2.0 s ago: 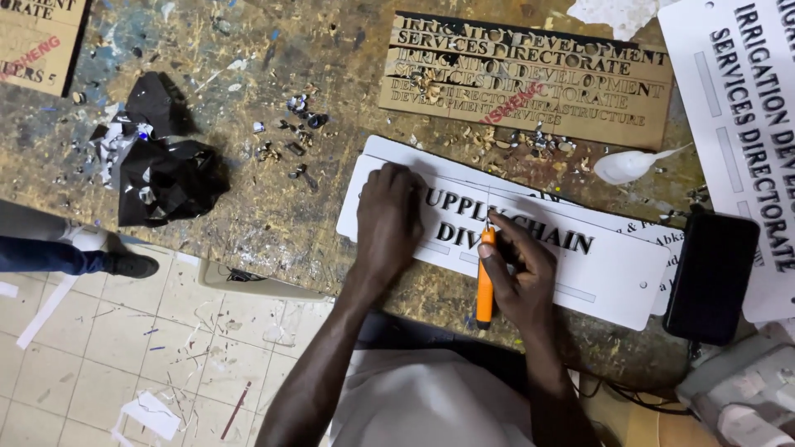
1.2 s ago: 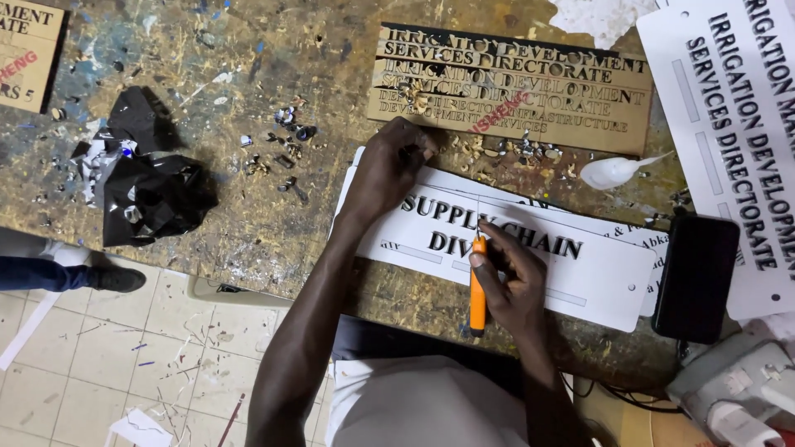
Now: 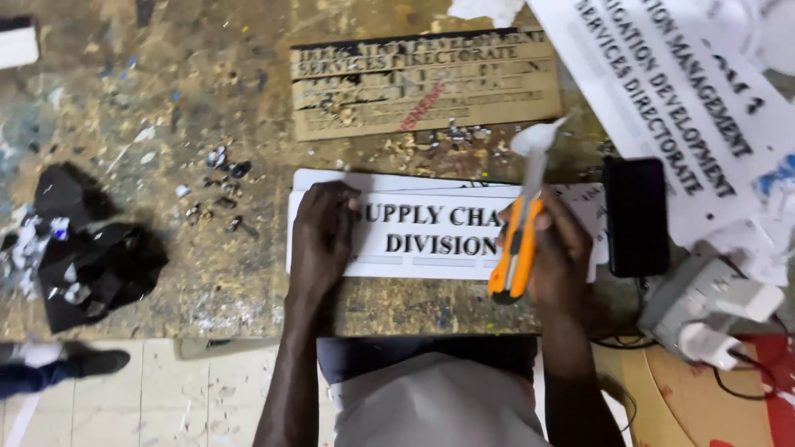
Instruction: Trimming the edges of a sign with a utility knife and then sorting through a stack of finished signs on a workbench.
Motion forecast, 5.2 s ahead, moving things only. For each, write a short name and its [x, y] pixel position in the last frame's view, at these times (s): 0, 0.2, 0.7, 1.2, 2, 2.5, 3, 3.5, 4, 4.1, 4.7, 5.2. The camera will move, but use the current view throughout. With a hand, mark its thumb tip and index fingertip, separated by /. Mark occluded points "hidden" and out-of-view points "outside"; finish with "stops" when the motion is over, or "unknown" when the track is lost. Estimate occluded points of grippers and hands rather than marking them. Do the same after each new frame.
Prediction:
orange utility knife: [518, 242] [566, 229] [561, 232] [584, 212] [630, 133] [631, 143] [587, 120] stops
left hand: [351, 200]/[358, 200] [370, 202]/[378, 205] [550, 290]/[568, 252] [571, 271]/[574, 234] [488, 207]/[488, 197] [494, 208]/[499, 184] [454, 206]/[458, 198] [357, 217]/[349, 201] [378, 217]/[370, 202] [425, 235]/[415, 209] [455, 247]/[452, 214] [355, 233]/[311, 201]
right hand: [544, 218]/[533, 186] [591, 216]/[591, 182] [578, 207]/[576, 185] [579, 220]/[582, 173] [646, 120]/[630, 104] [655, 124]/[625, 114] [613, 117]/[647, 88] [550, 218]/[548, 200] [533, 230]/[523, 209] [530, 227]/[522, 207] [540, 226]/[534, 198] [523, 226]/[516, 209]

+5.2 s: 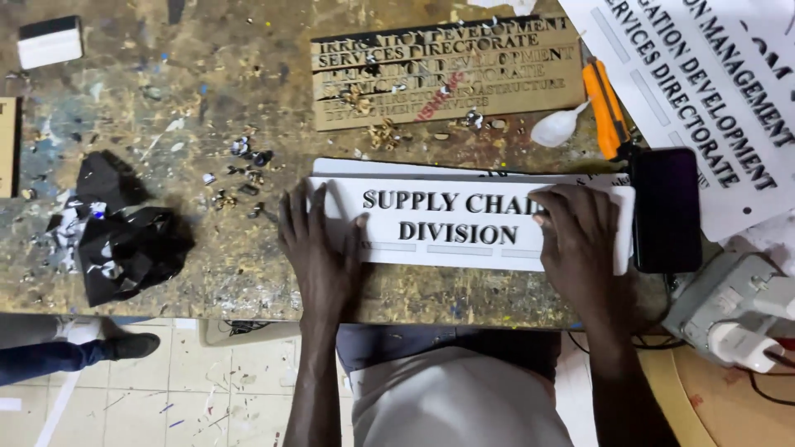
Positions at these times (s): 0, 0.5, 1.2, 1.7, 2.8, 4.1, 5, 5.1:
white SUPPLY CHAIN DIVISION sign: [462, 223] [473, 230] [511, 216] [461, 157] [494, 162] [527, 165] [499, 158] [497, 153]
left hand: [367, 219]/[324, 186] [291, 206]/[295, 203] [250, 192]/[266, 176] [361, 227]/[377, 187] [391, 197]/[391, 208] [450, 207]/[447, 206] [455, 183]/[453, 186] [447, 195]/[446, 195]
right hand: [537, 215]/[529, 197] [594, 217]/[568, 208] [782, 236]/outside [670, 175]/[663, 149] [595, 197]/[588, 194] [597, 204]/[574, 183] [538, 210]/[548, 187] [538, 207]/[550, 187]

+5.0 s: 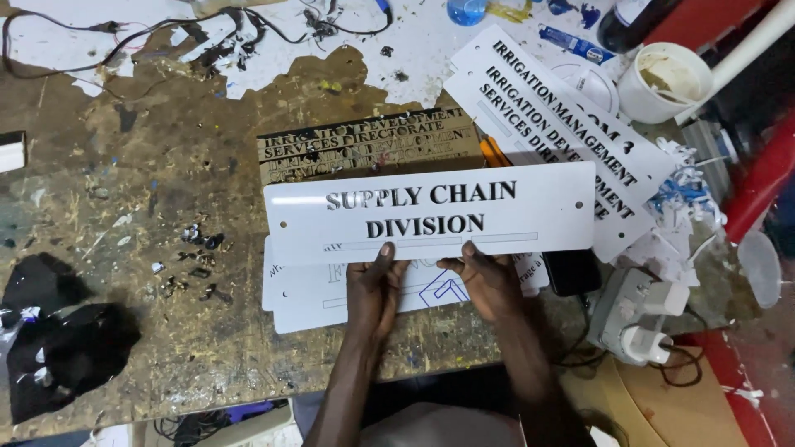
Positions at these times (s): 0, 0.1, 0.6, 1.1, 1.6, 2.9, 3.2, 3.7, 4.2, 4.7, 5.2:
white SUPPLY CHAIN DIVISION sign: [427, 214] [425, 210] [454, 215] [450, 218] [447, 218] [459, 210] [456, 210] [450, 209] [452, 208] [407, 181] [565, 86]
left hand: [392, 238]/[392, 240] [389, 250]/[388, 250] [304, 243]/[271, 235] [402, 251]/[364, 195] [403, 241]/[388, 188] [310, 252]/[301, 228] [307, 252]/[296, 231] [301, 250]/[291, 228] [311, 242]/[312, 224] [307, 195]/[306, 172] [467, 60]/[472, 65]
right hand: [468, 254]/[472, 233] [468, 251]/[473, 233] [489, 240]/[498, 243] [494, 258]/[502, 254] [490, 264]/[507, 218] [498, 237]/[503, 254] [498, 237]/[499, 253] [493, 238]/[493, 253] [495, 245]/[501, 255] [482, 326]/[469, 287] [581, 191]/[629, 71]

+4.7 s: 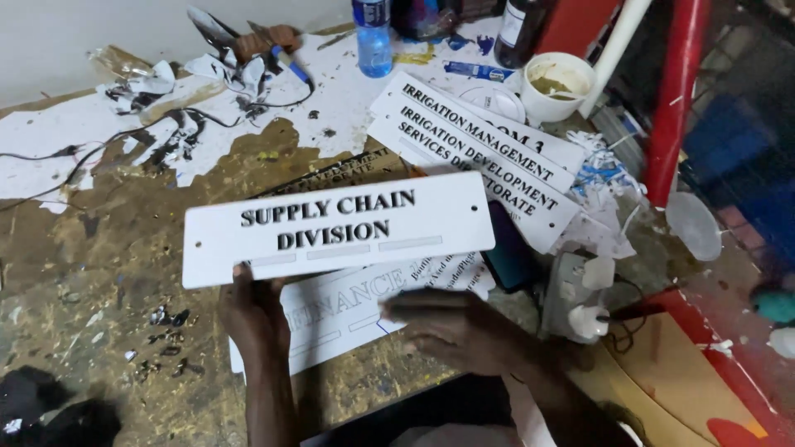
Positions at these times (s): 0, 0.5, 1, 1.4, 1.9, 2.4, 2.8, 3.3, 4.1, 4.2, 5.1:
white SUPPLY CHAIN DIVISION sign: [334, 228] [432, 122] [474, 122] [471, 135] [475, 139] [472, 142] [479, 119] [452, 120] [453, 143] [455, 142] [432, 176]
white IRRIGATION DEVELOPMENT sign: [472, 178] [472, 178] [472, 178] [472, 178] [472, 178] [472, 178] [478, 90] [454, 98] [448, 142] [449, 142] [438, 170]
left hand: [241, 263]/[241, 243] [342, 123]/[353, 124] [476, 156]/[434, 156] [480, 149]/[443, 158] [469, 168]/[450, 170] [478, 162]/[458, 162] [469, 133]/[479, 137] [432, 113]/[447, 105] [456, 133]/[445, 140] [454, 124]/[457, 131] [425, 152]/[435, 147]
right hand: [407, 344]/[382, 312] [479, 203]/[482, 99] [494, 189]/[513, 116] [476, 192]/[490, 130] [488, 201]/[497, 134] [495, 196]/[492, 129] [494, 174]/[501, 98] [525, 159]/[514, 110] [531, 170]/[504, 146] [526, 172]/[500, 155] [501, 184]/[509, 126]

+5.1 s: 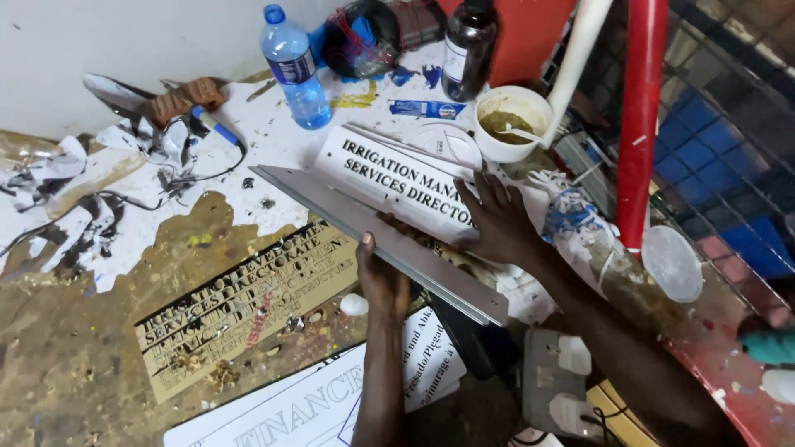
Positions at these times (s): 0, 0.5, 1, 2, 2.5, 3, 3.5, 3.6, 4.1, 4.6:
white SUPPLY CHAIN DIVISION sign: [376, 252] [380, 253] [376, 237] [369, 254] [373, 262] [371, 244] [362, 262] [358, 267] [371, 261] [382, 256]
white IRRIGATION DEVELOPMENT sign: [385, 238] [389, 238] [378, 230] [371, 247] [374, 256] [375, 236] [365, 256] [362, 261] [374, 254] [381, 251]
white IRRIGATION MANAGEMENT sign: [425, 189] [419, 189] [385, 206] [380, 234] [386, 241] [379, 226] [368, 247] [364, 251] [376, 246] [386, 237]
white BOADROOM 3 sign: [435, 159] [435, 159] [435, 159] [435, 159] [414, 194] [384, 213] [376, 234] [374, 241] [387, 234] [380, 238]
white AUDIT 4 sign: hidden hidden [419, 167] [419, 167] [419, 167] [419, 167] [419, 167] [419, 167] [436, 187] [367, 242]
left hand: [363, 231]/[378, 214] [374, 233]/[384, 215] [384, 217]/[366, 219] [368, 234]/[378, 216] [372, 235]/[378, 217] [385, 226]/[369, 213] [367, 249]/[381, 220] [362, 251]/[368, 220] [370, 245]/[377, 230] [384, 234]/[386, 217]
right hand: [456, 249]/[457, 184] [464, 225]/[460, 168] [450, 235]/[429, 213] [423, 281]/[395, 258] [472, 214]/[467, 178] [457, 247]/[441, 227] [441, 282]/[408, 261] [422, 294]/[402, 263] [470, 208]/[475, 164] [453, 235]/[435, 218]

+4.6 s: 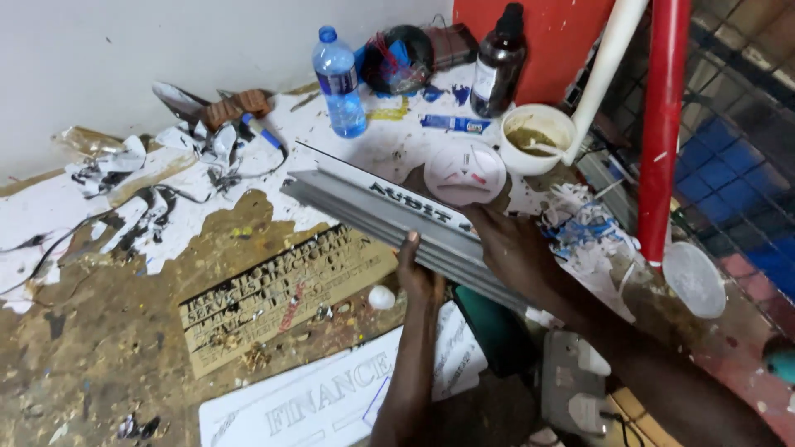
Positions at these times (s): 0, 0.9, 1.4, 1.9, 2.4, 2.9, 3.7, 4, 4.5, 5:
white SUPPLY CHAIN DIVISION sign: [407, 255] [261, 322] [46, 433] outside outside [283, 424] [283, 445] [293, 441] outside [292, 437]
white IRRIGATION DEVELOPMENT sign: [410, 246] [264, 311] [64, 416] outside [227, 441] [276, 407] [282, 434] [291, 432] [285, 441] [291, 426]
white IRRIGATION MANAGEMENT sign: [412, 237] [267, 300] [78, 405] outside [226, 431] [273, 398] [280, 425] [289, 422] [283, 432] [289, 417]
white BOADROOM 3 sign: [415, 226] [265, 296] [76, 410] outside [214, 436] [263, 399] [266, 430] [276, 426] [269, 436] [276, 419]
white AUDIT 4 sign: [420, 206] outside outside outside outside outside outside outside outside outside
left hand: [411, 233]/[413, 219] [324, 314]/[287, 261] outside/[14, 419] outside [272, 445]/[252, 427] outside outside/[125, 439] outside/[127, 440] outside/[140, 443] outside
right hand: [480, 231]/[464, 215] [384, 383]/[361, 329] outside/[221, 392] outside outside/[246, 437] [388, 403]/[334, 353] [398, 413]/[388, 349] [448, 371]/[428, 335] [457, 387]/[440, 332] [446, 357]/[439, 341]

